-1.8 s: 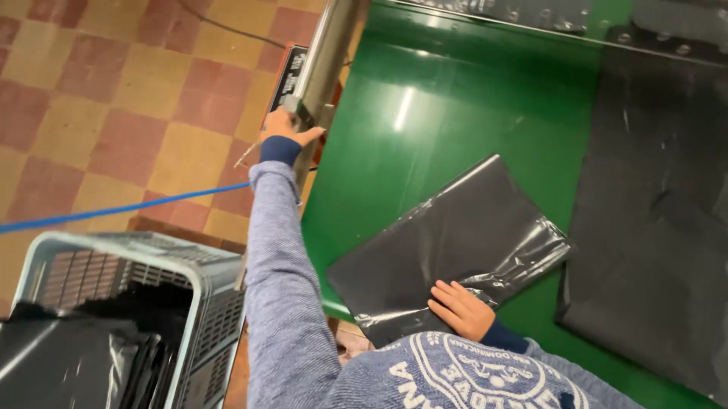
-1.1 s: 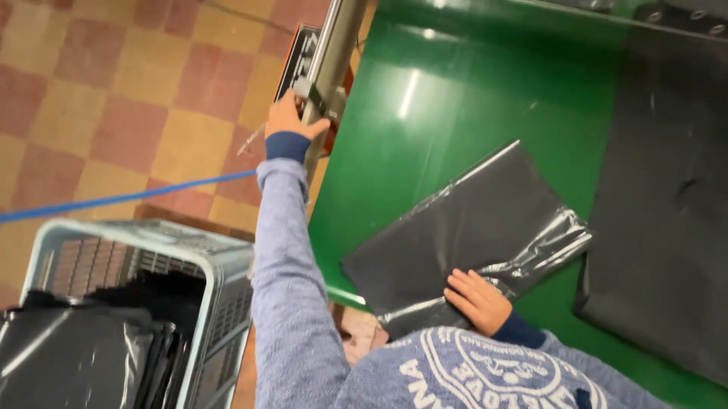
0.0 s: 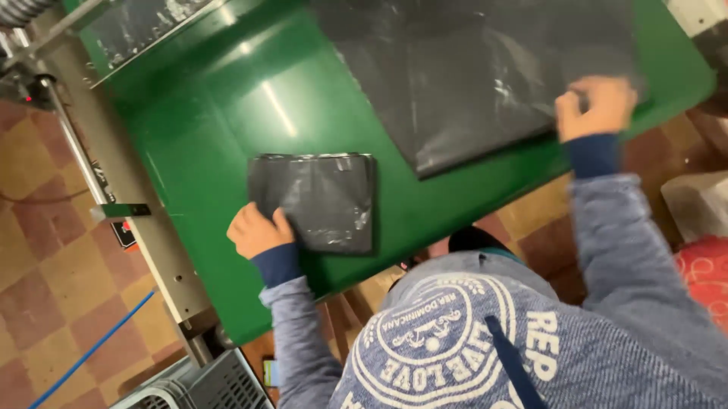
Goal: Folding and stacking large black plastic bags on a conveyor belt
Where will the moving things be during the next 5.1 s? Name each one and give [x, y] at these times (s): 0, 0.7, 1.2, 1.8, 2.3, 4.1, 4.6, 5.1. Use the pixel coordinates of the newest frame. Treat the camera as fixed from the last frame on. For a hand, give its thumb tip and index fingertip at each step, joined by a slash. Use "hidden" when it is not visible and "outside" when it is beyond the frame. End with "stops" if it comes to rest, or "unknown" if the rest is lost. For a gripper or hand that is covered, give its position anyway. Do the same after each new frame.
folded black plastic bag: [315, 204] [310, 198] [310, 198] [310, 198] [310, 198] [310, 198] [310, 198] [335, 169]
large black plastic bag: [478, 68] [525, 33] [454, 14] outside outside [445, 97] [332, 165] [325, 161]
left hand: [285, 211]/[261, 206] [445, 166]/[435, 181] [350, 43]/[346, 59] outside [336, 11]/[383, 13] [390, 105]/[375, 110] [283, 149]/[263, 160] [290, 175]/[259, 171]
right hand: [548, 105]/[562, 96] [627, 136]/[623, 149] outside outside [588, 18]/[563, 16] [474, 74]/[466, 56] [369, 159]/[366, 144] [342, 139]/[309, 121]

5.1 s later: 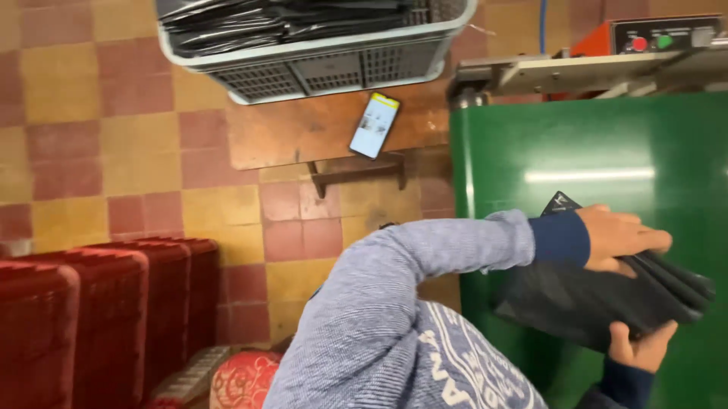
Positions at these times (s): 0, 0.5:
folded black plastic bag: [591, 298] [342, 22]
large black plastic bag: [603, 290] outside
left hand: [634, 272]/[658, 247] [244, 33]/[217, 13]
right hand: [621, 322]/[659, 301] [387, 34]/[390, 7]

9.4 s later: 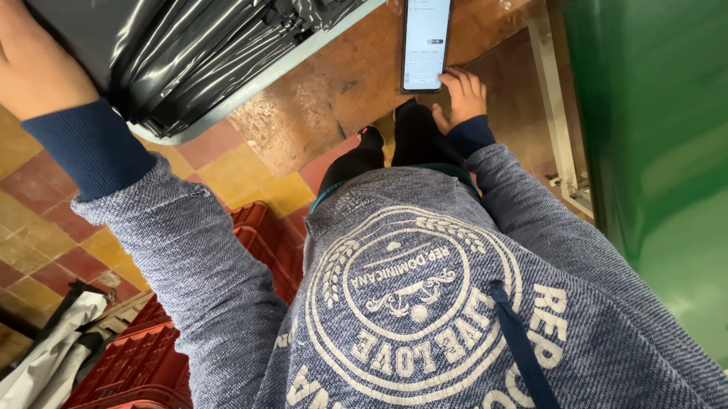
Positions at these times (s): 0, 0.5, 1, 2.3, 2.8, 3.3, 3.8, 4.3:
right hand: [437, 106]/[439, 76] [431, 103]/[432, 83] [432, 107]/[430, 86] [432, 106]/[434, 87] [432, 104]/[435, 84] [436, 100]/[445, 72] [436, 88]/[433, 60] [428, 82]/[421, 56]

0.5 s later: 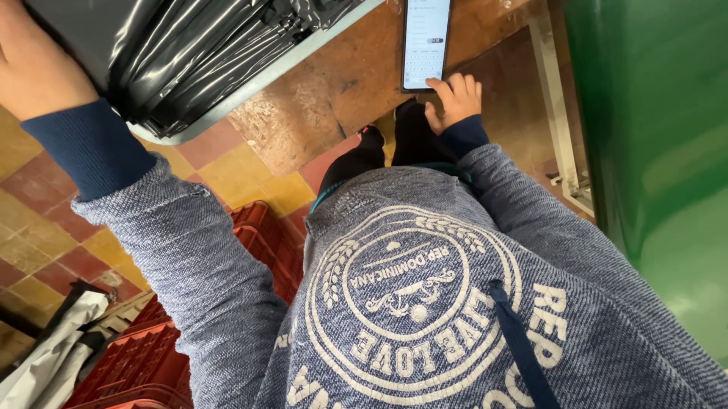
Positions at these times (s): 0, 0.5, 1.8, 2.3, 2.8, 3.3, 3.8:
right hand: [429, 102]/[430, 82] [430, 106]/[428, 85] [430, 105]/[432, 85] [430, 103]/[433, 83] [434, 99]/[443, 70] [434, 87]/[431, 59] [426, 81]/[419, 54]

